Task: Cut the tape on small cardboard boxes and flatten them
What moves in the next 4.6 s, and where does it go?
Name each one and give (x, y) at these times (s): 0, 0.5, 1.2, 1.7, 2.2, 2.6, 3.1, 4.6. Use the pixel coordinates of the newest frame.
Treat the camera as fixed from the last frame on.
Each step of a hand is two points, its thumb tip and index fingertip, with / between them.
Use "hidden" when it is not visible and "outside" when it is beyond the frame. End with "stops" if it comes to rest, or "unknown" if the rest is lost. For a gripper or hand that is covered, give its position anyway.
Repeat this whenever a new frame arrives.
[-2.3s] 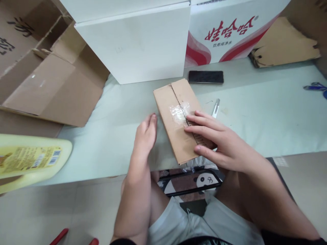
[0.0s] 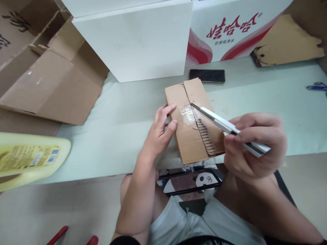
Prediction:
silver and white utility knife: (229, 129) (226, 128) (232, 130) (240, 134) (234, 134) (229, 133) (230, 133) (227, 138)
right hand: (223, 136)/(232, 141) (218, 135)/(225, 138) (224, 140)/(227, 135) (227, 144)/(231, 143) (223, 142)/(224, 142) (218, 141)/(221, 145) (219, 141)/(221, 145) (211, 141)/(213, 143)

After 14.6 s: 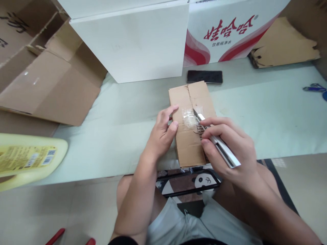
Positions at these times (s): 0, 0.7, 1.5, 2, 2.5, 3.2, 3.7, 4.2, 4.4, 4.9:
silver and white utility knife: (217, 140) (217, 140) (216, 141) (216, 140) (216, 140) (215, 140) (215, 140) (216, 140) (218, 141) (224, 143)
right hand: (205, 141)/(206, 144) (204, 141)/(205, 144) (204, 142)/(205, 144) (204, 143)/(204, 144) (204, 143)/(204, 144) (204, 142)/(204, 145) (204, 142)/(204, 144) (205, 141)/(205, 144) (205, 142)/(206, 146) (207, 145)/(210, 150)

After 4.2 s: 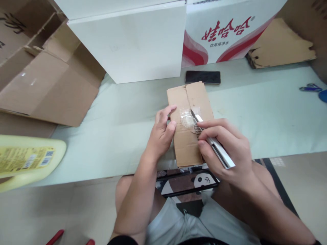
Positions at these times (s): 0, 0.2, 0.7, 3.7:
small brown cardboard box: (192, 124) (192, 124) (192, 124) (160, 122)
silver and white utility knife: (212, 140) (213, 141) (218, 144) (214, 111)
left hand: (174, 121)/(175, 107) (173, 121)/(174, 106) (172, 121)/(174, 106) (138, 121)/(137, 126)
right hand: (203, 141)/(202, 145) (202, 142)/(203, 146) (204, 145)/(207, 150) (196, 132)/(194, 131)

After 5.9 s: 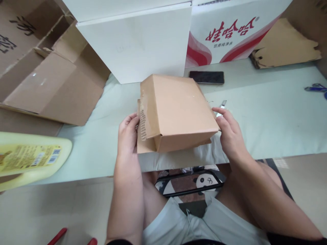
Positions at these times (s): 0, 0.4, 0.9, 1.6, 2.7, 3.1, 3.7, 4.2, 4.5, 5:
small brown cardboard box: (176, 114) (177, 110) (175, 111) (174, 112) (172, 113) (172, 113) (172, 113) (172, 113) (171, 112) (171, 110)
left hand: (141, 116)/(140, 115) (142, 116)/(135, 112) (143, 116)/(133, 111) (146, 115)/(136, 112) (150, 117)/(139, 113) (149, 118)/(139, 113) (150, 118)/(139, 113) (150, 118)/(139, 113) (148, 116)/(135, 112) (141, 114)/(137, 115)
right hand: (215, 115)/(209, 110) (219, 114)/(214, 113) (216, 118)/(213, 117) (213, 119)/(210, 119) (210, 121)/(208, 121) (210, 120)/(207, 121) (209, 120)/(207, 121) (209, 120)/(207, 121) (207, 121)/(205, 121) (208, 118)/(209, 115)

